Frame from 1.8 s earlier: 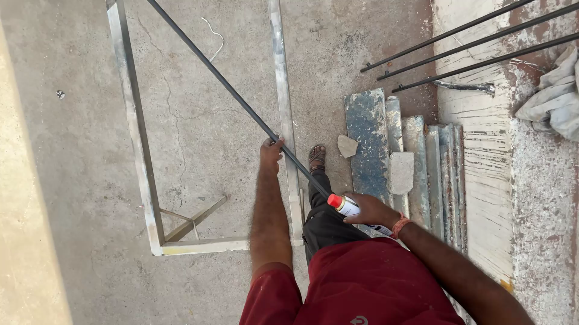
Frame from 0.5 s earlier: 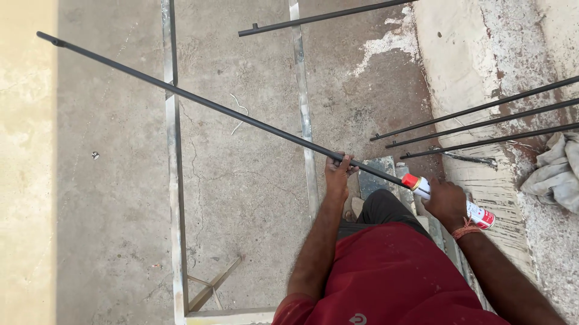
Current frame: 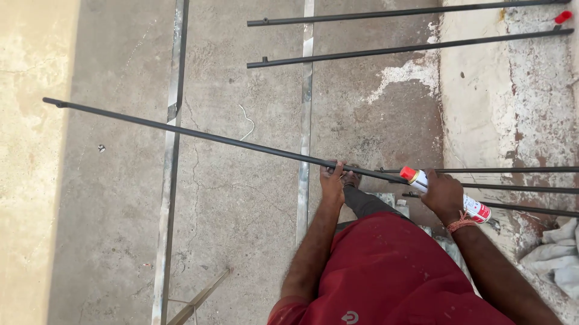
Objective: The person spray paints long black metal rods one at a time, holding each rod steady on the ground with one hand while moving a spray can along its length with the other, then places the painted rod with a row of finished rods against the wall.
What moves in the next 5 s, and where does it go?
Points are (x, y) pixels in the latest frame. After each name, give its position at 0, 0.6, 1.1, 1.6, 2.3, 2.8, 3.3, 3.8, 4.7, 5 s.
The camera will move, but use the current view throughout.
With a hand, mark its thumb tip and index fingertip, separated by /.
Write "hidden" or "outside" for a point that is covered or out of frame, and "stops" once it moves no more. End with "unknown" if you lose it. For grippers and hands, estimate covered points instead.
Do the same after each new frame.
long black metal rod: (244, 144) (295, 105) (351, 73) (412, 57) (459, 62) (453, 66) (458, 65) (460, 66) (449, 70) (443, 77)
white spray paint can: (447, 195) (482, 114) (497, 64) (544, 44) (578, 50) (571, 54) (573, 54) (575, 54) (552, 75) (552, 77)
red spray can cap: (408, 172) (436, 100) (450, 53) (498, 34) (539, 37) (534, 41) (536, 42) (537, 42) (522, 60) (522, 63)
left hand: (341, 162)/(335, 160) (364, 116)/(358, 115) (376, 79)/(378, 80) (423, 63)/(423, 64) (465, 69)/(460, 72) (460, 73)/(455, 76) (465, 73)/(461, 75) (465, 74)/(461, 77) (486, 79)/(478, 90) (473, 74)/(473, 64)
right hand: (421, 193)/(428, 174) (454, 115)/(457, 96) (473, 63)/(472, 50) (519, 41)/(520, 30) (556, 45)/(557, 37) (548, 51)/(551, 41) (551, 51)/(553, 41) (554, 51)/(556, 42) (533, 74)/(538, 61) (531, 75)/(538, 62)

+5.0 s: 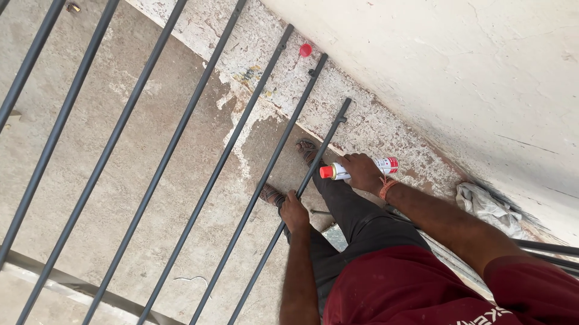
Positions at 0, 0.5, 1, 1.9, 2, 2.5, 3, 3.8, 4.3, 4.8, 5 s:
long black metal rod: (284, 221) (282, 215) (286, 211) (265, 217) stops
white spray paint can: (362, 168) (367, 173) (372, 175) (370, 178) (358, 185) (298, 287) outside outside outside outside outside
red spray can cap: (327, 172) (333, 177) (337, 177) (334, 181) (327, 182) (253, 250) outside outside outside outside outside
left hand: (302, 198)/(292, 188) (300, 192)/(293, 188) (305, 182)/(298, 177) (302, 200)/(284, 189) (294, 217)/(274, 209) (236, 308)/(245, 311) outside outside outside stops
right hand: (345, 179)/(338, 158) (350, 187)/(343, 166) (356, 186)/(348, 166) (353, 191)/(344, 170) (342, 198)/(337, 175) (263, 265)/(267, 254) outside outside outside outside outside

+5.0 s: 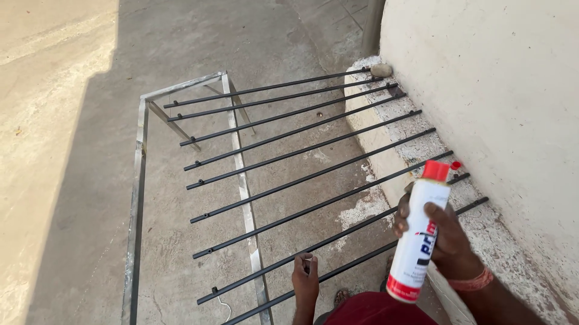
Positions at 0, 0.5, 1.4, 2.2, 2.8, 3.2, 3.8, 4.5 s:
white spray paint can: (417, 239) (419, 190) (377, 262) (408, 230) (397, 271) (397, 276) (412, 249) (409, 268)
red spray can cap: (435, 172) (434, 129) (349, 193) (416, 170) (393, 199) (394, 207) (436, 193) (440, 240)
left hand: (314, 258)/(311, 257) (315, 261)/(313, 260) (309, 263)/(307, 264) (313, 261)/(311, 263) (310, 261)/(309, 262) (312, 261)/(312, 263) (312, 265)/(310, 267) (399, 269)/(382, 233)
right hand: (416, 213)/(401, 201) (433, 153)/(418, 158) (374, 236)/(357, 220) (415, 200)/(400, 187) (409, 232)/(393, 213) (403, 236)/(388, 219) (419, 213)/(405, 200) (378, 272)/(397, 243)

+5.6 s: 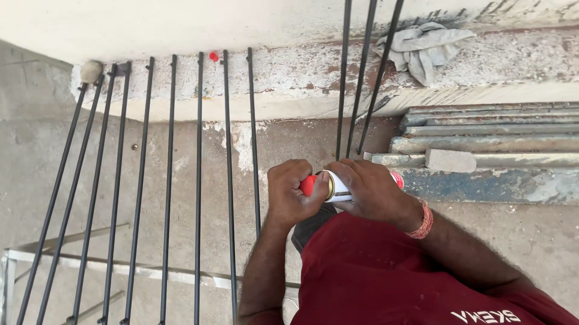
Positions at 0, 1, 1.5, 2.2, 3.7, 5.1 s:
white spray paint can: (357, 184) (399, 146) (386, 166) (369, 156) (411, 218) outside
red spray can cap: (308, 186) (298, 82) (336, 56) (336, 56) (336, 56) hidden
long black metal rod: (344, 63) (344, 63) (344, 63) (344, 63) (314, 95) (506, 223)
left hand: (325, 174)/(306, 186) (302, 79)/(298, 82) (300, 69)/(290, 66) (306, 105)/(302, 101) (344, 109)/(337, 120) (512, 248)/(484, 233)
right hand: (333, 204)/(329, 165) (379, 135)/(411, 125) (369, 153)/(403, 152) (353, 146)/(383, 145) (408, 197)/(440, 210) outside

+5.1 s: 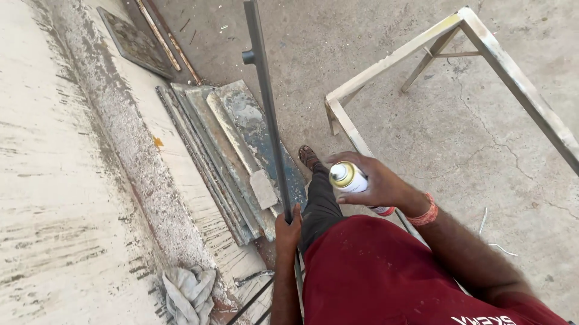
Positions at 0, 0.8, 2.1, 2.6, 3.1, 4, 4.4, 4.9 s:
white spray paint can: (360, 187) outside outside outside outside outside (439, 19) (453, 32)
long black metal rod: (283, 190) (224, 39) outside (345, 8) (357, 14) (334, 5) (336, 8) (339, 11)
left hand: (298, 204)/(299, 223) (226, 134)/(223, 145) outside outside outside outside outside outside
right hand: (337, 204)/(329, 163) outside outside outside outside outside (470, 10)/outside (478, 24)/(534, 3)

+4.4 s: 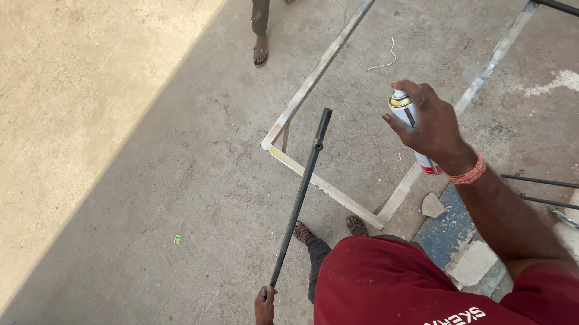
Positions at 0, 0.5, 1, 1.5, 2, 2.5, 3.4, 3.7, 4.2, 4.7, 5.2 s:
white spray paint can: (416, 134) (419, 119) (400, 125) (403, 137) (402, 144) (403, 132) (408, 148) (420, 117) (426, 114) (401, 177) (399, 184)
long black metal rod: (282, 253) (285, 249) (290, 243) (297, 240) (300, 239) (304, 237) (308, 242) (308, 243) (309, 242) (314, 235) (315, 232)
left hand: (270, 282)/(277, 290) (278, 279)/(277, 284) (285, 275)/(286, 281) (290, 274)/(290, 280) (293, 273)/(296, 279) (296, 277)/(297, 283) (293, 280)/(305, 295) (292, 281)/(305, 297) (295, 279)/(308, 297) (297, 276)/(307, 292) (300, 274)/(305, 287)
right hand: (385, 117)/(399, 80) (391, 107)/(403, 70) (367, 125)/(371, 95) (374, 145)/(368, 119) (365, 151)/(356, 131) (367, 130)/(364, 108) (378, 151)/(376, 126) (386, 105)/(401, 83) (395, 101)/(414, 81) (365, 189)/(351, 172) (365, 189)/(353, 172)

